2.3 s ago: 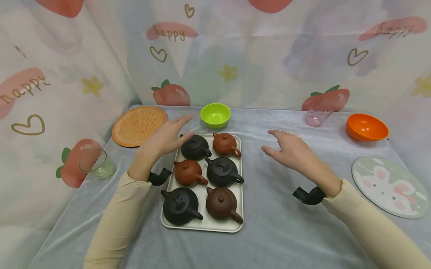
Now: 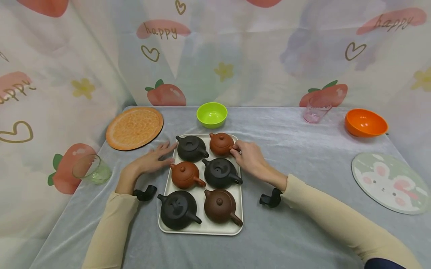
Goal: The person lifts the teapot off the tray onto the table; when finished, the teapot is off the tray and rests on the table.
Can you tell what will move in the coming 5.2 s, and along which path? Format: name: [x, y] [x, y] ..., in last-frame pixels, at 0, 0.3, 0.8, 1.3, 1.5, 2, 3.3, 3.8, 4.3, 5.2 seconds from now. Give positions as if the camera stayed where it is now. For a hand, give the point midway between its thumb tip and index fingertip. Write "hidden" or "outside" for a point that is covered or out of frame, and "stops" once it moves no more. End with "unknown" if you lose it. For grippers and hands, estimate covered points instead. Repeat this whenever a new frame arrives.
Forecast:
small red-brown clay teapot: [222, 143] [222, 143] [224, 142] [232, 137] [236, 136] [246, 132] [253, 127] stops
right hand: [233, 151] [234, 150] [236, 149] [245, 145] [249, 144] [259, 139] [265, 133] [263, 132] [263, 132] [267, 132]

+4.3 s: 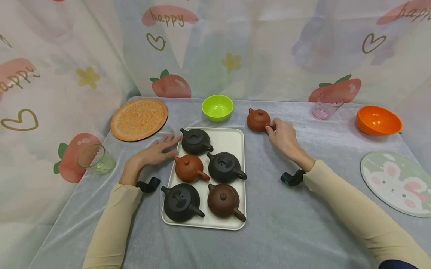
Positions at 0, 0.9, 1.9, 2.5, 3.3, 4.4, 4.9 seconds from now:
medium black clay teapot: [224, 167] [224, 167] [224, 167] [224, 167] [224, 166] [230, 158] [238, 153]
right hand: [270, 128] [274, 128] [267, 135] [238, 171] [236, 172] [243, 167] [251, 161]

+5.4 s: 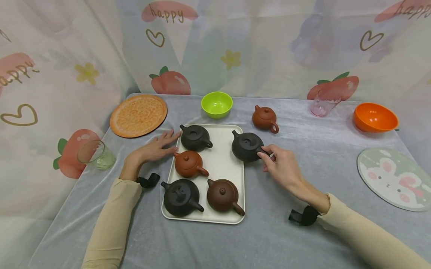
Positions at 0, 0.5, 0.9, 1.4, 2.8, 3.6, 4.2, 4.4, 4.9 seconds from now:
medium black clay teapot: [247, 146] [258, 146] [263, 146] [265, 148] stops
right hand: [261, 153] [270, 152] [276, 153] [278, 155] [280, 157] [278, 167] [250, 192] [243, 200] [238, 207]

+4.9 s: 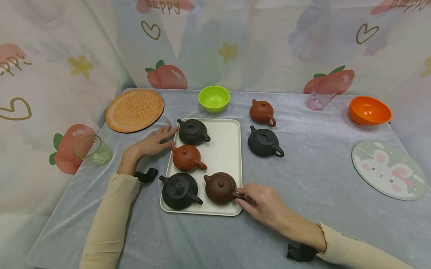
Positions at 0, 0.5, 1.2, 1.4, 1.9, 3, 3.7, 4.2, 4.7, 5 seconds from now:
dark brown clay teapot: [220, 188] [221, 187] [221, 187] [221, 187] [222, 184] [234, 181] [245, 180] [254, 179] [262, 179] [265, 179]
right hand: [236, 200] [237, 197] [237, 200] [237, 200] [238, 199] [250, 195] [261, 196] [270, 196] [277, 196] [279, 195]

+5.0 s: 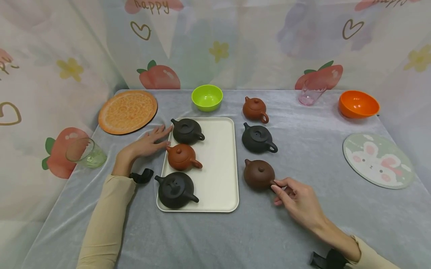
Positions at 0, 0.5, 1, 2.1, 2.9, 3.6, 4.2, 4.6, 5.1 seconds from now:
right hand: [274, 190] [278, 190] [278, 190] [280, 184] [234, 190] [200, 198] [187, 198] stops

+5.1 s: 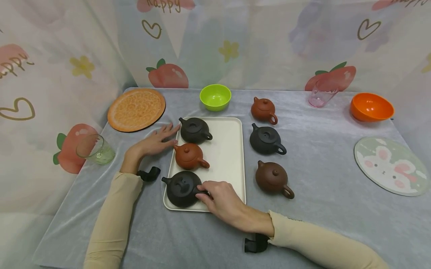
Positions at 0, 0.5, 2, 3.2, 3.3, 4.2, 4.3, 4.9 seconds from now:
large black clay teapot: [184, 188] [187, 188] [215, 198] [247, 207] [249, 208] [270, 219] [272, 220] [283, 225]
right hand: [197, 197] [201, 196] [234, 208] [267, 219] [269, 220] [292, 232] [294, 234] [306, 240]

